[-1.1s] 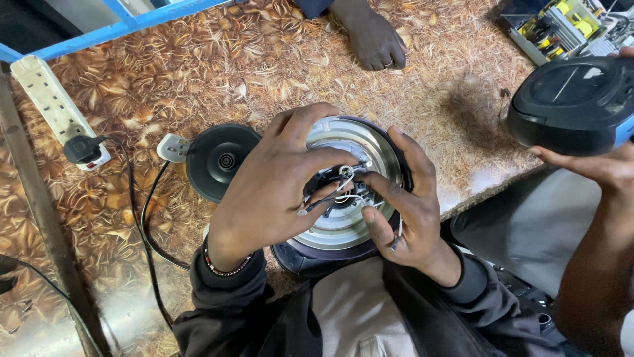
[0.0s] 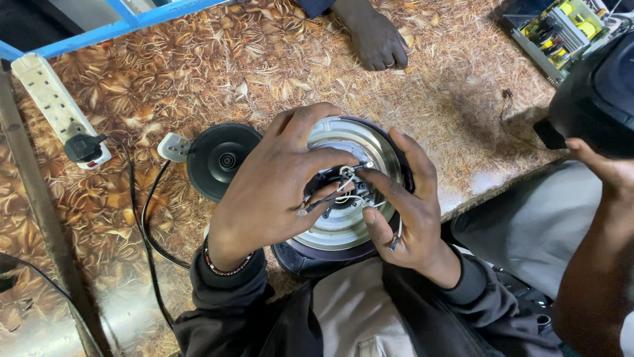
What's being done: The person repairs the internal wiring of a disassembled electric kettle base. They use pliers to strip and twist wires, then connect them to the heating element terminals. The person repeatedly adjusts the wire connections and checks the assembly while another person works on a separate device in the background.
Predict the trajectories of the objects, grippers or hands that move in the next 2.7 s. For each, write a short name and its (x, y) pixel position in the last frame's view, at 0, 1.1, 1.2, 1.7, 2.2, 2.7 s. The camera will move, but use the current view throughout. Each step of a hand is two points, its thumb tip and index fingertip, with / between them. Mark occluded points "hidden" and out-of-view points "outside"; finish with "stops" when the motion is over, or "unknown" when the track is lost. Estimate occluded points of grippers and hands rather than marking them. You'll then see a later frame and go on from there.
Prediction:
dark electric kettle with exposed wiring: (342, 188) (338, 180) (341, 181) (331, 181) (336, 190) (345, 194)
orange-handled needle-nose pliers: hidden hidden hidden (471, 177) (435, 182) (427, 191)
left hand: (337, 191)/(355, 162) (305, 142)/(327, 98) (290, 156)/(336, 101) (284, 156)/(324, 103) (288, 153)/(335, 114) (298, 163)/(347, 116)
right hand: (371, 211)/(364, 172) (393, 207)/(402, 181) (399, 197)/(400, 180) (461, 195)/(453, 186) (444, 179)/(462, 175) (436, 199)/(449, 188)

